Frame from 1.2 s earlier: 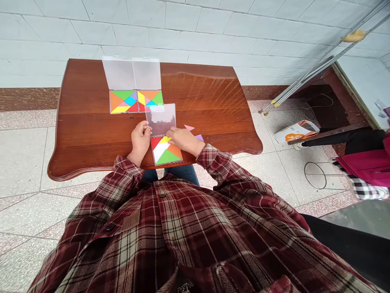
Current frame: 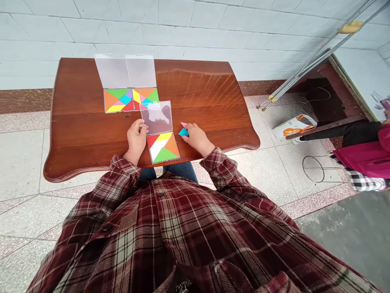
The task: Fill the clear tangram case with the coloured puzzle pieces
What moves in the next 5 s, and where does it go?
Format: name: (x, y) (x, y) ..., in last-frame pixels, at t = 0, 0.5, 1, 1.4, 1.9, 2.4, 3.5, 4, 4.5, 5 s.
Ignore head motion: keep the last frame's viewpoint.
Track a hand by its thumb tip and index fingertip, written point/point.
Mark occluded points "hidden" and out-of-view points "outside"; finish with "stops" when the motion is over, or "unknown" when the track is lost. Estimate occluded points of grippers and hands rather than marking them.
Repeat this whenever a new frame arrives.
blue square piece: (183, 133) (158, 148) stops
small pink triangle piece: (184, 125) (184, 125) (184, 125) (184, 125) (185, 126) (182, 126) (162, 141) stops
right hand: (184, 136)/(185, 128) (159, 151)/(159, 142) (155, 152)/(157, 142) (165, 141)/(166, 133) (189, 128)/(188, 124) (184, 129)/(184, 125) (163, 137)/(163, 141) (165, 137)/(161, 138) (166, 141)/(165, 143) (153, 152)/(157, 147)

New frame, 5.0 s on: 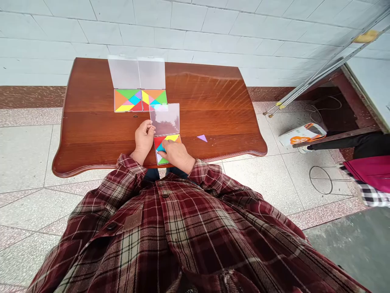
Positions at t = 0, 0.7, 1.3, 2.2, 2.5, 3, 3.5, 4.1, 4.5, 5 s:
clear plastic tangram case: (167, 135) (167, 135) (167, 135) (167, 135) (165, 134) (135, 128) (86, 97) (104, 92) (126, 89) (141, 88)
yellow parallelogram piece: (171, 138) (171, 138) (171, 138) (171, 138) (171, 138) (142, 129) (91, 96) (108, 93) (130, 91) (146, 91)
blue square piece: (161, 148) (161, 148) (161, 148) (161, 148) (161, 148) (136, 143) (87, 110) (99, 103) (121, 99) (138, 98)
small pink triangle piece: (169, 144) (169, 144) (169, 144) (169, 144) (169, 144) (142, 136) (93, 105) (106, 99) (127, 96) (144, 96)
small purple triangle piece: (202, 138) (202, 138) (160, 155) (159, 156) (159, 156) (133, 152) (84, 120) (95, 110) (118, 107) (125, 105)
left hand: (151, 129)/(152, 123) (152, 129)/(152, 124) (152, 129)/(153, 123) (152, 129)/(153, 123) (150, 127)/(150, 123) (116, 124)/(114, 121) (68, 92)/(67, 87) (87, 84)/(88, 82) (111, 82)/(112, 79) (125, 83)/(126, 80)
right hand: (159, 152)/(163, 147) (202, 139)/(203, 137) (163, 154)/(165, 153) (180, 143)/(180, 146) (194, 147)/(194, 150) (192, 148)/(190, 151) (189, 149)/(188, 151) (190, 150)/(189, 153) (189, 149)/(188, 152) (200, 113)/(198, 115)

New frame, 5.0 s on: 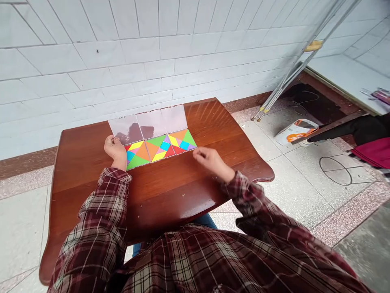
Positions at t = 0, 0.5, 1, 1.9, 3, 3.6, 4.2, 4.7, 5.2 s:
clear plastic tangram case: (178, 132) (180, 132) (193, 158) (161, 189) (160, 186) stops
small purple triangle piece: (119, 166) (127, 163) stops
blue square piece: (185, 146) (185, 146) (190, 172) (168, 209) (191, 198) stops
yellow parallelogram piece: (174, 141) (174, 141) (181, 164) (155, 201) (155, 201) (155, 201) (175, 186) (190, 185) (190, 185)
small pink triangle piece: (179, 142) (179, 142) (187, 169) (163, 219) (163, 219) (163, 219) (163, 219) (165, 215) (169, 210)
large green triangle piece: (189, 138) (189, 138) (201, 170) (174, 245) stops
large orange triangle piece: (180, 135) (180, 135) (192, 162) (162, 203) stops
red triangle piece: (177, 151) (177, 151) (178, 175) (161, 221) stops
small purple triangle piece: (191, 147) (191, 147) (195, 178) hidden (178, 215) stops
left hand: (116, 140)/(117, 137) (109, 148)/(107, 147) (146, 175)/(144, 173) (146, 181)/(144, 176) stops
right hand: (195, 155)/(194, 157) (188, 126)/(186, 126) (202, 153)/(201, 153) (170, 212)/(168, 200) (175, 196)/(172, 192) (158, 205)/(157, 193) (179, 187)/(178, 186) (168, 205)/(168, 198) (170, 203)/(168, 202)

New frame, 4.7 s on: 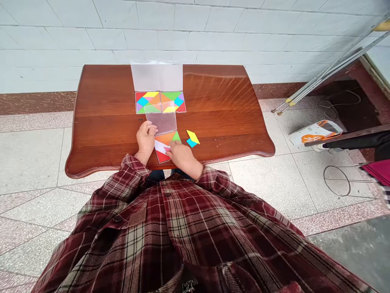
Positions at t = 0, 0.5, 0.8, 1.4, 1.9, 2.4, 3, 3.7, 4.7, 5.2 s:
small pink triangle piece: (167, 149) (170, 149) (170, 150) (168, 150) (170, 149) (197, 134) (201, 136) stops
large green triangle piece: (177, 138) (177, 138) (177, 138) (177, 138) (177, 138) (177, 138) (175, 143) (199, 132) (204, 135) (204, 135)
large orange triangle piece: (166, 138) (166, 138) (166, 138) (166, 138) (166, 138) (166, 138) (166, 138) (166, 138) (167, 135) (209, 123)
right hand: (169, 151)/(170, 147) (171, 152)/(169, 151) (170, 152)/(169, 147) (172, 153)/(168, 147) (171, 152)/(168, 151) (193, 135)/(192, 135) (174, 147)/(177, 136) (202, 132)/(200, 125) (170, 137)/(167, 137) (214, 121)/(209, 121)

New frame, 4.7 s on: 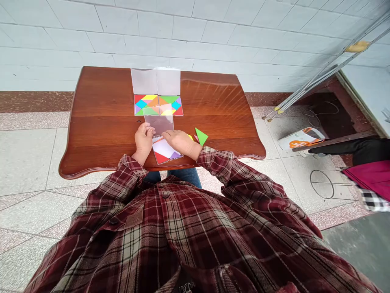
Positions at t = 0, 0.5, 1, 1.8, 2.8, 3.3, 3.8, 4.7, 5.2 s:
large orange triangle piece: (165, 137) (204, 127) (204, 133) stops
red triangle piece: (160, 159) (160, 159) (160, 159) (158, 156) (191, 128) stops
small purple triangle piece: (175, 155) (175, 155) hidden hidden (175, 153) (175, 151) (213, 137) stops
right hand: (167, 139)/(164, 139) (209, 125)/(205, 124) (170, 154)/(168, 148) (157, 162)/(159, 152) (175, 154)/(173, 149) (176, 150)/(176, 150) (216, 135)/(214, 135) (165, 170)/(164, 151) (165, 169)/(165, 152)

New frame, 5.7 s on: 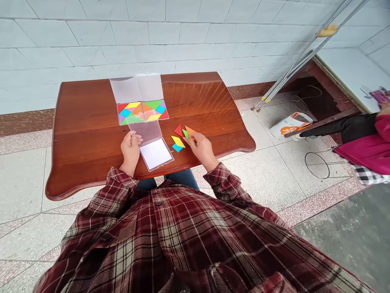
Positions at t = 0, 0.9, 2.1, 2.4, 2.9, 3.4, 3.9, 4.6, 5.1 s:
clear plastic tangram case: (151, 142) (150, 146) (152, 149) stops
large orange triangle piece: (191, 133) (191, 133) (191, 133) (191, 133) (191, 133) (192, 130) (189, 127) (151, 154) (151, 155)
left hand: (134, 134)/(136, 134) (135, 148)/(134, 140) (138, 152)/(140, 147) (136, 151)/(138, 146) (135, 150)/(136, 145) (135, 150)/(136, 144) (136, 150)/(136, 144) stops
right hand: (188, 140)/(188, 136) (176, 150)/(179, 142) (178, 151)/(179, 144) (179, 150)/(179, 143) (198, 141)/(198, 137) (190, 135)/(197, 131) (191, 132)/(195, 127) (159, 153)/(158, 154) (157, 161)/(157, 156)

